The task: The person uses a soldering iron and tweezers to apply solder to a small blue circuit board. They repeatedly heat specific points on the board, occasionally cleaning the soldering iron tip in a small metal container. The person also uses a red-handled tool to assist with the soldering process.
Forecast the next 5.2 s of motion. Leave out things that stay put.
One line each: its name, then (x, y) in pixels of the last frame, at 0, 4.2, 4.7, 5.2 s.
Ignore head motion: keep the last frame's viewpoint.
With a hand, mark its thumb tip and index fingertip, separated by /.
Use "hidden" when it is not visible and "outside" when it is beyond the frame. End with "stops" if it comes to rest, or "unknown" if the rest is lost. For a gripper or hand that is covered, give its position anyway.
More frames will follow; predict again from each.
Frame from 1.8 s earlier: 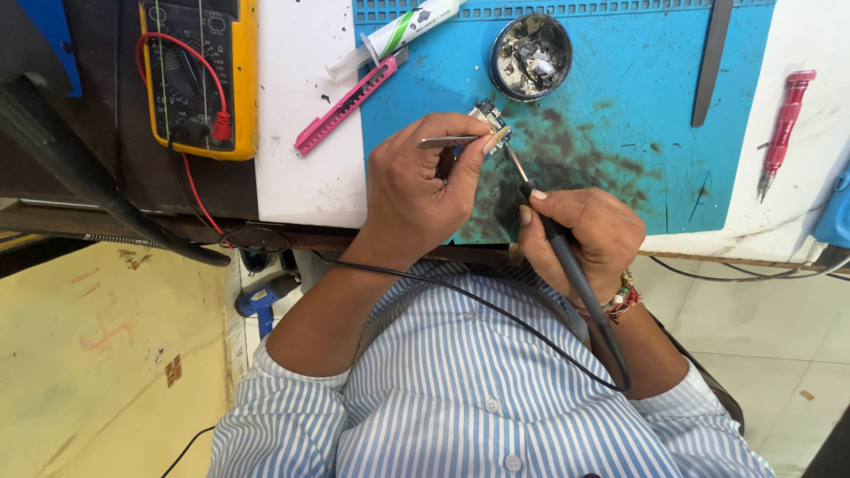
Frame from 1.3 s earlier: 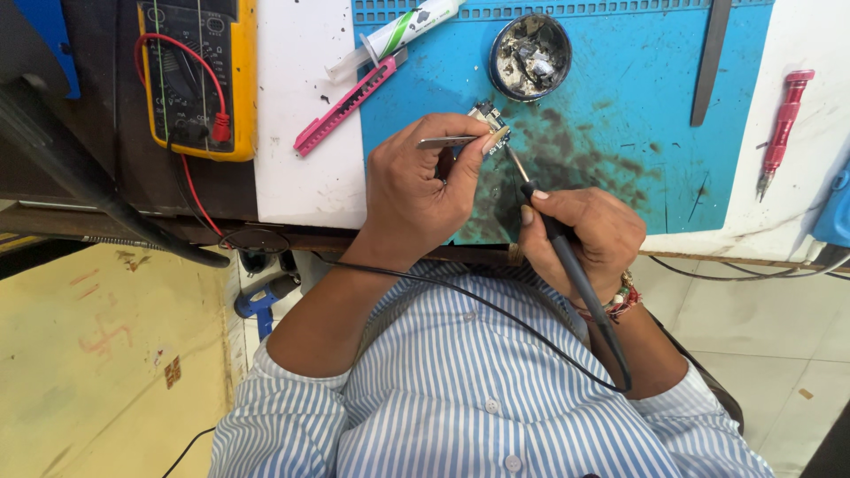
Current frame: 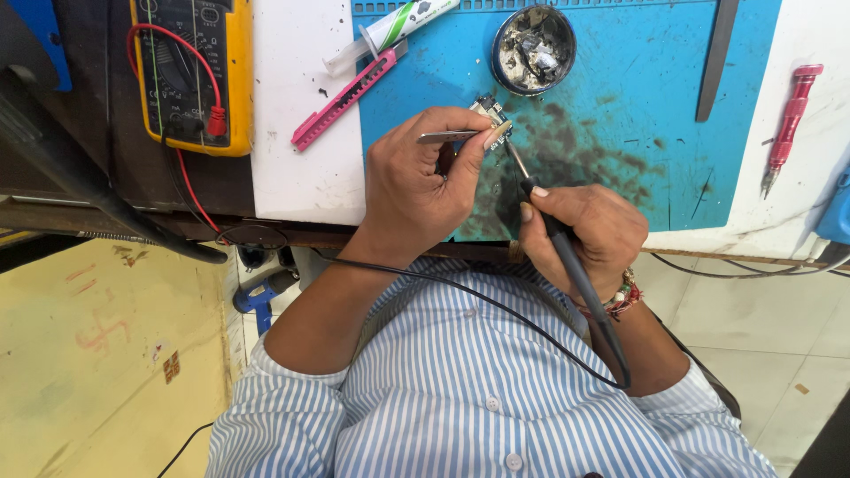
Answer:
metal tweezers: (454, 135) (404, 96) stops
small blue circuit board: (478, 134) (470, 152) (470, 144) (474, 146)
left hand: (486, 132)/(481, 123) outside (458, 161)/(457, 133) (474, 190)/(478, 127)

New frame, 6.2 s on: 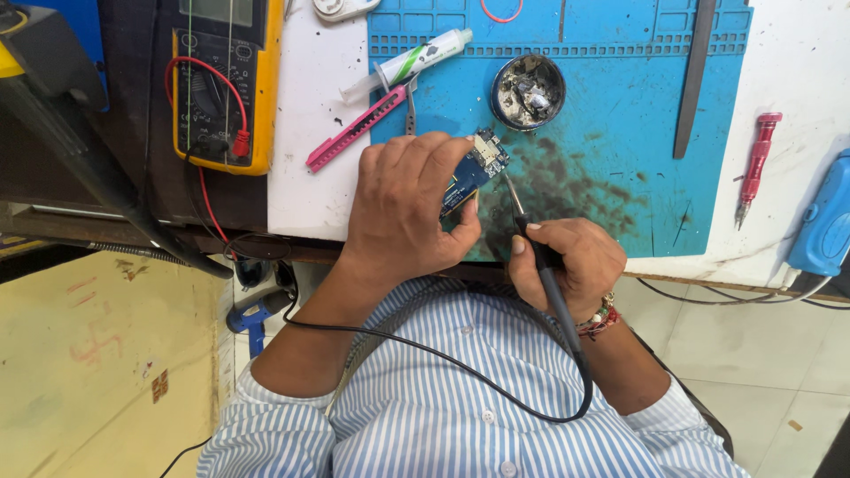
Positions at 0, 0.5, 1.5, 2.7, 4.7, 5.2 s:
black soldering iron: (542, 264) (543, 265) (541, 261) (543, 261) (560, 261) (557, 263)

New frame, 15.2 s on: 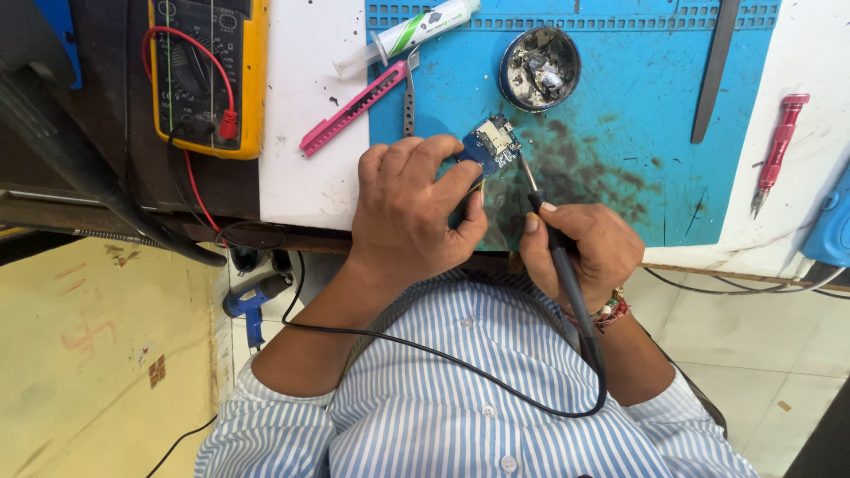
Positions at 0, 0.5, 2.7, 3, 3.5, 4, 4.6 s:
black soldering iron: (555, 244) (555, 243) (557, 242) (558, 242) (638, 163) (647, 171) (647, 171)
left hand: (476, 197)/(471, 171) (475, 197)/(470, 171) (476, 196)/(471, 170) (476, 196)/(471, 170) (478, 197)/(474, 165) (499, 179)/(492, 136) (563, 130)/(545, 40)
right hand: (537, 215)/(550, 211) (535, 214)/(548, 209) (535, 213)/(546, 207) (537, 212)/(547, 206) (614, 159)/(647, 124) (773, 175)/(801, 157) (799, 190)/(832, 161)

